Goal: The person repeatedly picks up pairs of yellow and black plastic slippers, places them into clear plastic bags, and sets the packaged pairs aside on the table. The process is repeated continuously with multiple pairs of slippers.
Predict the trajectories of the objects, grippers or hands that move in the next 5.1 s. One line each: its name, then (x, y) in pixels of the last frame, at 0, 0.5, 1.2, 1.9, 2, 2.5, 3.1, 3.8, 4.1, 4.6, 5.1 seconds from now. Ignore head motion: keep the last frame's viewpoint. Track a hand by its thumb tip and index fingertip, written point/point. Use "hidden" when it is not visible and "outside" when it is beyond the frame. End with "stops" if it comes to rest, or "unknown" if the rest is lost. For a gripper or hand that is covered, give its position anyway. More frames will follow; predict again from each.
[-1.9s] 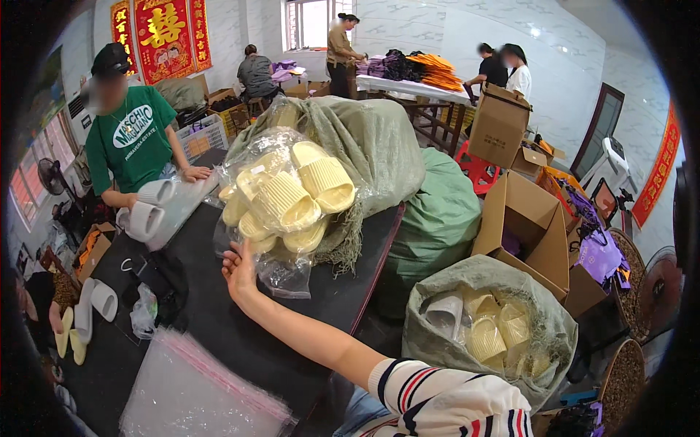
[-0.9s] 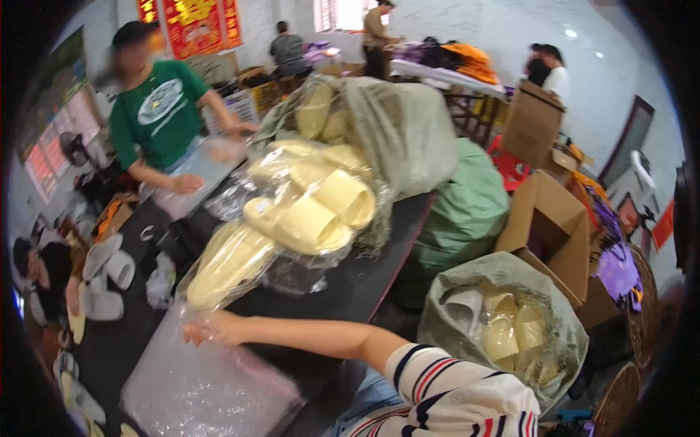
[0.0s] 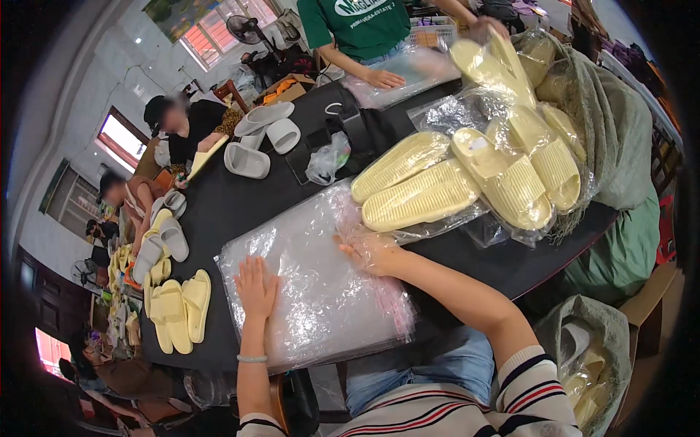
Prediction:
pair of yellow slippers: (413, 184) (417, 180) (234, 273) (332, 284) (333, 284) (318, 285) (312, 283) (302, 283) (277, 288) stops
clear plastic bag: (407, 193) (405, 194) (238, 264) (330, 285) (332, 285) (315, 286) (313, 282) (304, 289) (285, 292) (300, 283) (310, 280)
left hand: (275, 280)/(257, 259) (276, 281)/(259, 260) (280, 280)/(266, 264) (267, 288)/(268, 285) (272, 296)/(274, 293) (254, 293)/(251, 288) (260, 280)/(252, 269) (242, 273)/(239, 264) (221, 270)/(215, 258) (247, 279)/(241, 266) (244, 274)/(244, 262)
right hand: (341, 249)/(336, 237) (343, 225)/(337, 214) (282, 84)/(262, 64) (369, 235)/(367, 215) (372, 236)/(370, 218) (373, 229)/(380, 226) (391, 216)/(401, 248) (386, 235)/(383, 250) (369, 255)/(358, 259) (372, 304)/(350, 286) (321, 284)/(301, 262)

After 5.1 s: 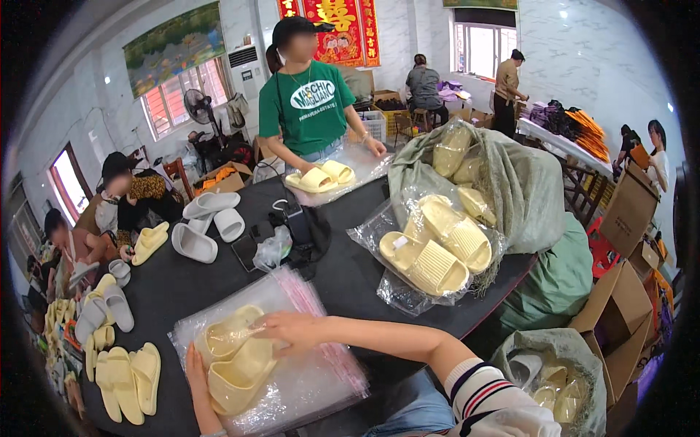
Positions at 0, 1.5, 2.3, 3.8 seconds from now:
pair of yellow slippers: (238, 358) (340, 247) (280, 363) (243, 355)
left hand: (196, 348)/(194, 337) (232, 359)/(208, 341) (232, 355)/(208, 338) (244, 365)/(230, 351)
right hand: (277, 356)/(256, 336) (354, 249)/(352, 238) (289, 351)/(297, 346) (301, 338)/(294, 336)

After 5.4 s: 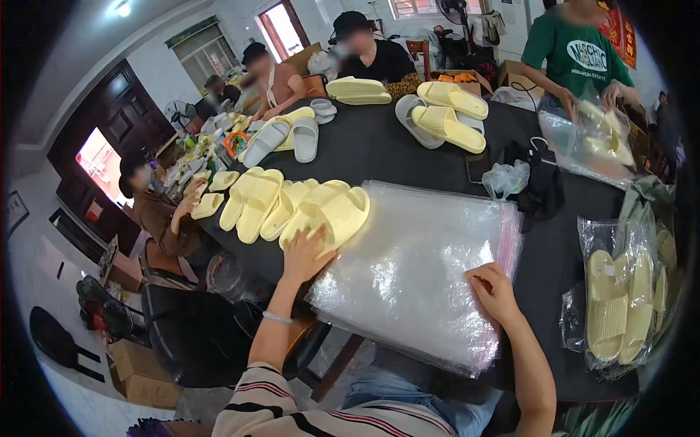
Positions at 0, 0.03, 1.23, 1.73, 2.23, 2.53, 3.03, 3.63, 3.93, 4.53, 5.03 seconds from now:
pair of yellow slippers: (326, 215) (324, 215) (301, 190) stops
pair of yellow slippers: (618, 306) (618, 306) (618, 306) (618, 306) (618, 306) (615, 302) (563, 300) (421, 241) (418, 244) (417, 243) (416, 261)
clear plastic bag with white label: (616, 295) (616, 295) (616, 295) (616, 295) (616, 295) (617, 297) (564, 306) (429, 242) (428, 245) (425, 246) (420, 262)
left hand: (334, 255)/(322, 227) (333, 253)/(321, 225) (333, 213)/(331, 205) (355, 227)/(352, 209) (345, 228)/(343, 209) (348, 232)/(348, 214) (359, 237)/(363, 223) (360, 235)/(364, 222) (349, 229)/(355, 224) (321, 239)/(322, 240) (330, 275)/(325, 261)
right hand: (476, 280)/(471, 274) (475, 280)/(471, 274) (492, 270)/(495, 250) (492, 258)/(512, 236) (569, 276)/(582, 254) (597, 315)/(604, 305) (597, 246)/(597, 255) (500, 251)/(498, 247) (484, 282)/(488, 281) (472, 300)/(478, 276) (475, 300)/(478, 278)

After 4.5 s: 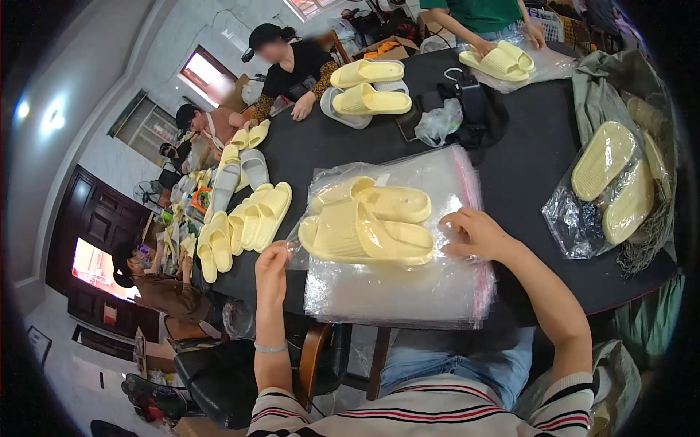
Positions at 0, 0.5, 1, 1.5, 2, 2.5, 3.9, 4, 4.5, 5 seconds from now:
pair of yellow slippers: (367, 222) (375, 239) (375, 239) (375, 239) (375, 239) (379, 237) (383, 215) stops
clear plastic bag with white label: (374, 222) (385, 236) (395, 231) (395, 234) (399, 230) (398, 232) (404, 245) stops
left hand: (287, 254)/(289, 255) (313, 282)/(303, 271) (336, 253)/(325, 235) (336, 254)/(326, 234) (335, 255)/(325, 235) (337, 254)/(326, 234) (357, 256)/(334, 235) (353, 255)/(329, 235) (352, 259)/(340, 238) (380, 251)/(372, 232)
right hand: (448, 252)/(445, 226) (451, 251)/(445, 229) (453, 243)/(447, 225) (410, 182)/(390, 194) (435, 174)/(412, 161) (373, 245)/(369, 230) (390, 210)/(393, 197) (407, 213)/(404, 197) (443, 206)/(439, 192) (443, 204)/(436, 201)

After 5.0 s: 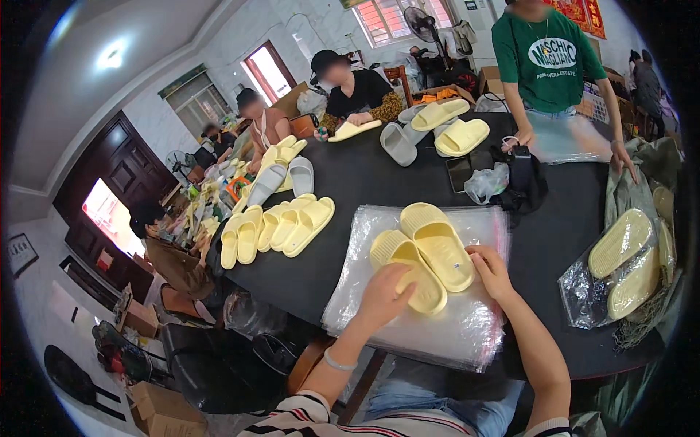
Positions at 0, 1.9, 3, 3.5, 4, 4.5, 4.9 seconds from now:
pair of yellow slippers: (422, 257) (279, 220) stops
left hand: (411, 283)/(408, 265) (382, 226)/(372, 207) (385, 233)/(382, 218) unknown
right hand: (475, 256)/(469, 251) (445, 301)/(443, 270) stops

